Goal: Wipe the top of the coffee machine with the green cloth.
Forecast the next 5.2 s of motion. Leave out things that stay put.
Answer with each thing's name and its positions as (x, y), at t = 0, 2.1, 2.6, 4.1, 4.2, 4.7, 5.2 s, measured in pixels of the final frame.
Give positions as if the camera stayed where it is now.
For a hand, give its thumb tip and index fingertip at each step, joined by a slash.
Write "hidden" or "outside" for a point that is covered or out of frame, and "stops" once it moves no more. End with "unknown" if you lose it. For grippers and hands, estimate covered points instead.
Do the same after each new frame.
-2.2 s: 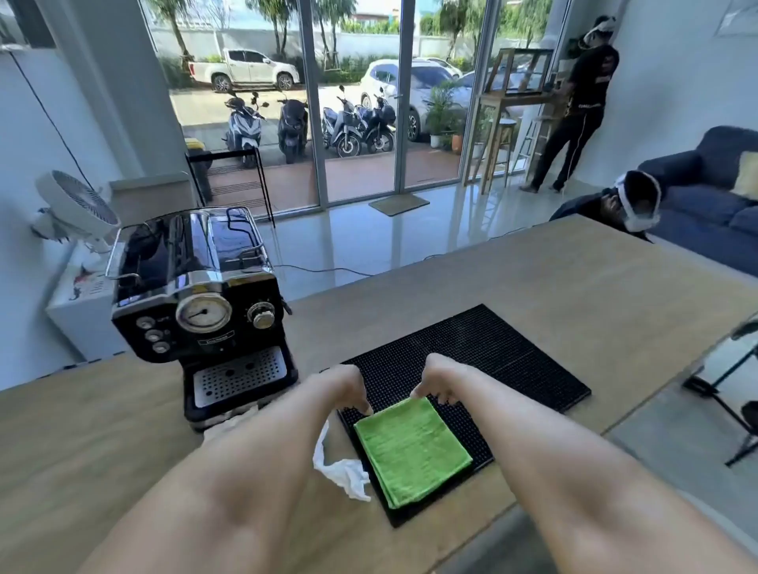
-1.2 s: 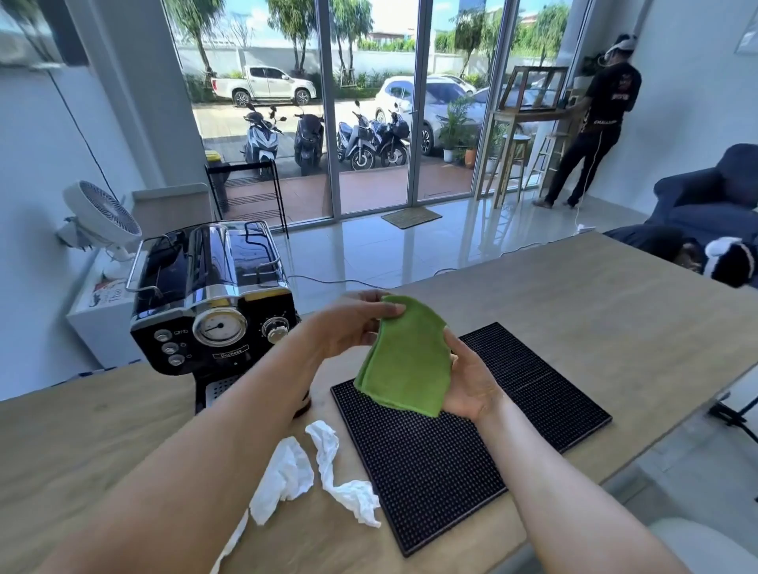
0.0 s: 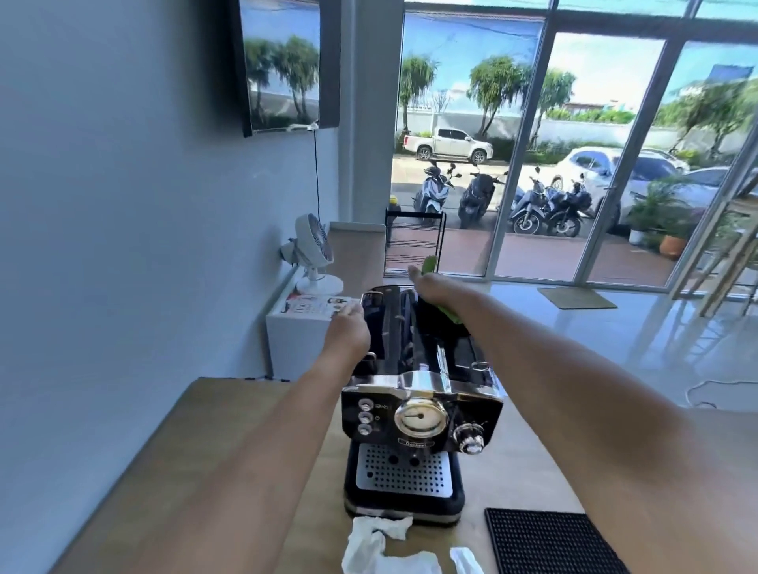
green cloth: (436, 290) (427, 320) (392, 369) (388, 313) (387, 332) (443, 263) (391, 291)
left hand: (349, 314)/(369, 316) (353, 310)/(362, 313) (352, 310)/(365, 316) (366, 298)/(359, 295) (366, 299)/(360, 297) (366, 302)/(363, 309) (363, 302)/(362, 305)
right hand: (417, 272)/(425, 287) (393, 274)/(419, 283) (371, 392)/(377, 339) (395, 323)/(387, 318) (395, 341)/(380, 326) (448, 243)/(435, 245) (386, 279)/(394, 288)

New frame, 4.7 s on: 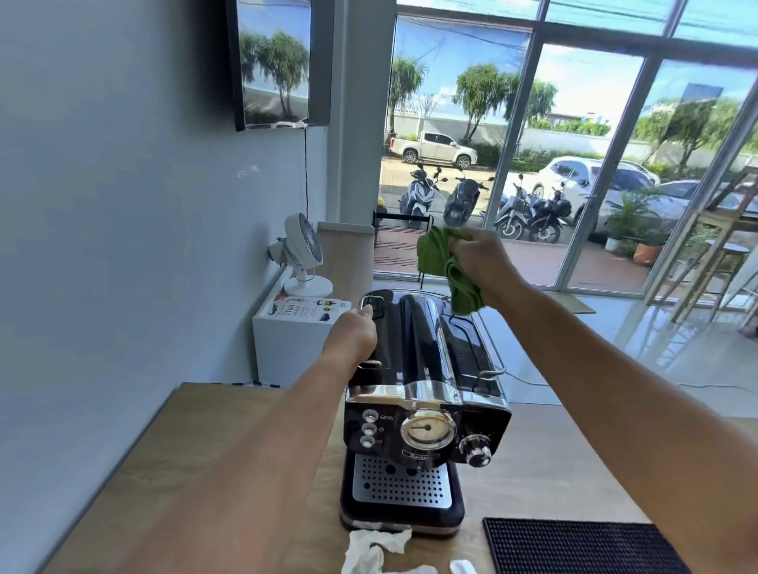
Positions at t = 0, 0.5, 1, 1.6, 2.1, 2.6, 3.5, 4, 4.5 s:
green cloth: (450, 267) (391, 295) (382, 288) (419, 296) (406, 356) (475, 307) (401, 404) (432, 301) (436, 385)
left hand: (367, 306)/(362, 313) (364, 305)/(361, 308) (363, 307)/(363, 314) (366, 307)/(359, 317) (369, 306)/(361, 323) (362, 306)/(360, 313) (360, 305)/(350, 320) (361, 303)/(348, 320) (362, 303)/(354, 322)
right hand: (454, 246)/(440, 248) (385, 282)/(392, 291) (393, 286)/(390, 287) (422, 311)/(418, 290) (422, 383)/(396, 342) (489, 291)/(463, 274) (429, 416)/(397, 411) (448, 307)/(437, 313) (469, 392)/(454, 401)

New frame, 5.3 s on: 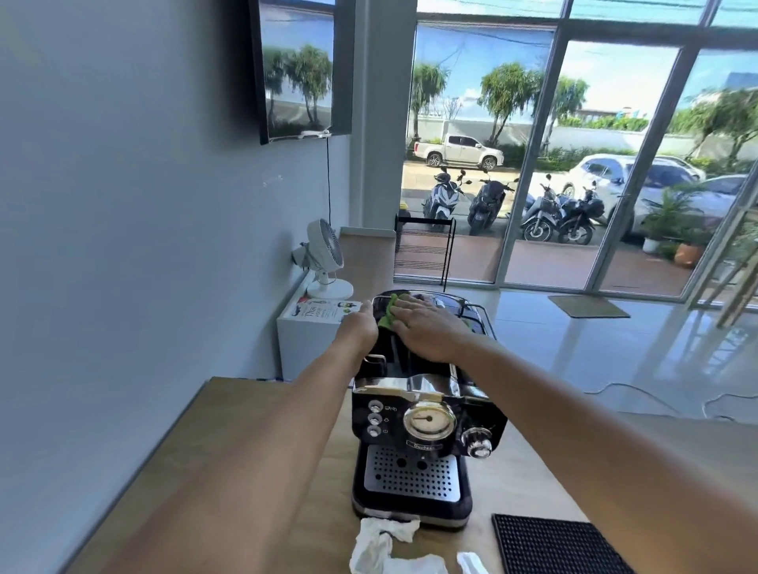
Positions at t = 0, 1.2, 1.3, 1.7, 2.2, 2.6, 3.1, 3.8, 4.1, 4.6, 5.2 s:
green cloth: (391, 314) (415, 384) (388, 395) (417, 389) (464, 368) (424, 298) (428, 301) (456, 300) (473, 323) (496, 400) (464, 347)
left hand: (368, 300)/(361, 314) (370, 306)/(365, 316) (370, 308)/(368, 318) (373, 303)/(363, 314) (376, 304)/(368, 316) (376, 306)/(380, 317) (371, 307)/(373, 314) (370, 307)/(374, 310) (373, 301)/(367, 311) (371, 299)/(363, 307) (372, 301)/(366, 315)
right hand: (391, 318)/(385, 303) (438, 402)/(407, 381) (416, 422)/(384, 404) (452, 414)/(417, 390) (474, 360)/(449, 357) (401, 278)/(394, 276) (406, 284)/(411, 293) (450, 286)/(446, 301) (474, 318)/(466, 302) (500, 379)/(487, 355) (453, 307)/(447, 313)

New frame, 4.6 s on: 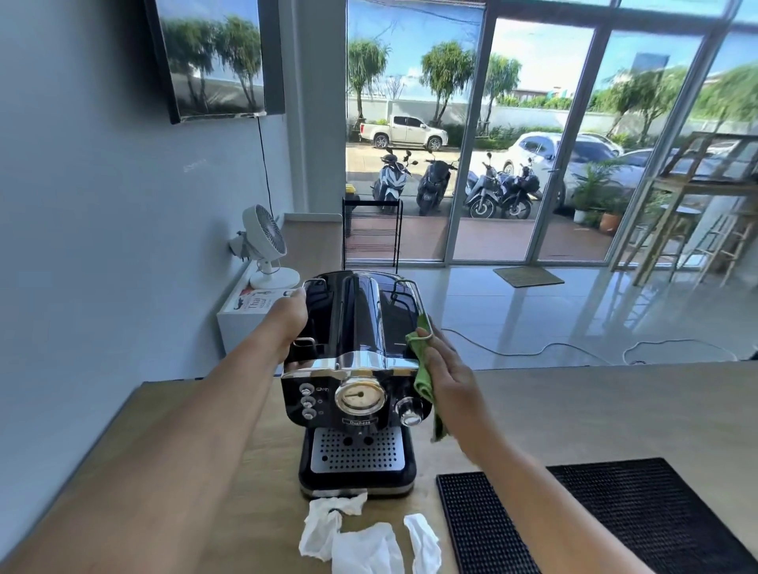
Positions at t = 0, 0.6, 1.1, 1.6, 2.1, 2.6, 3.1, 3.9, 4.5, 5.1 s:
green cloth: (424, 369) (393, 321) (358, 305) (346, 323) (355, 311) (359, 311) (355, 322) (314, 351) (323, 359) (471, 382)
right hand: (427, 348)/(414, 327) (380, 283)/(375, 290) (332, 311)/(355, 296) (340, 316)/(334, 297) (352, 301)/(358, 278) (352, 301)/(356, 276) (346, 307)/(344, 283) (317, 364)/(316, 318) (329, 369)/(309, 337) (490, 386)/(465, 360)

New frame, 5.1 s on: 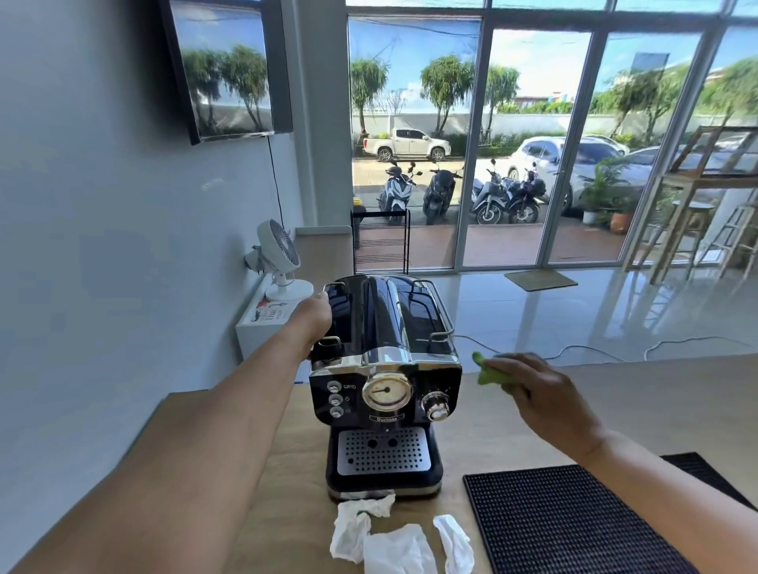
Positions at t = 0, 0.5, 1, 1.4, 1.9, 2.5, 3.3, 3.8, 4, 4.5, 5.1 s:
green cloth: (494, 374) (380, 298) (366, 300) (381, 307) (362, 300) (354, 285) (382, 302) (395, 303) (386, 283) (344, 286) (417, 282)
right hand: (512, 377)/(486, 352) (371, 312)/(383, 288) (364, 306)/(373, 282) (383, 296)/(396, 281) (363, 292)/(365, 275) (356, 278)/(357, 275) (367, 285)/(358, 282) (385, 288)/(371, 280) (375, 266)/(381, 278) (320, 280)/(340, 287) (395, 266)/(401, 286)

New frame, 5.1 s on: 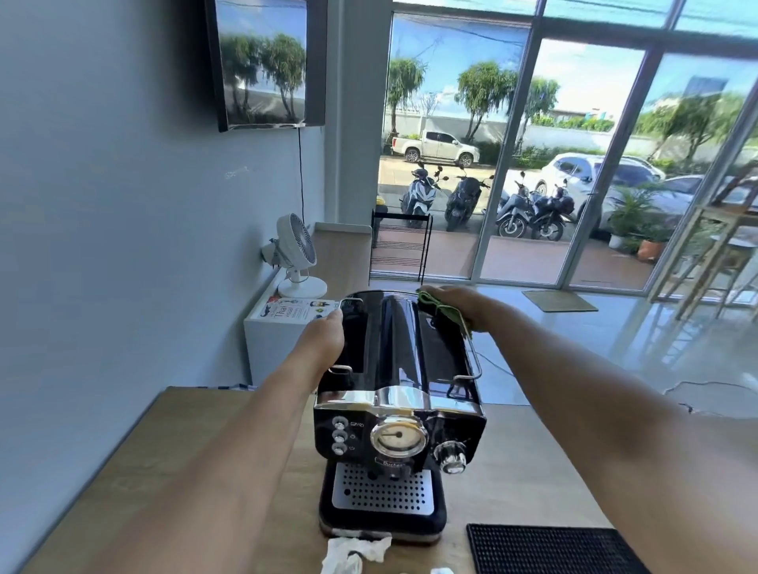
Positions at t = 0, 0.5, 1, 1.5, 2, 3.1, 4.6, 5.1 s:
green cloth: (443, 308) (465, 367) (503, 485) (421, 320) (401, 380) (486, 378) (361, 364) hidden
left hand: (336, 308)/(326, 310) (339, 312)/(342, 327) (340, 306)/(341, 326) (341, 307)/(345, 325) (338, 309)/(342, 323) (343, 310)/(342, 327) (338, 309)/(347, 327) (343, 306)/(347, 320)
right hand: (421, 288)/(425, 310) (450, 345)/(443, 344) (482, 437)/(469, 409) (412, 312)/(403, 303) (401, 398)/(399, 358) (480, 356)/(460, 321) (371, 376)/(355, 348) (363, 293)/(356, 292)

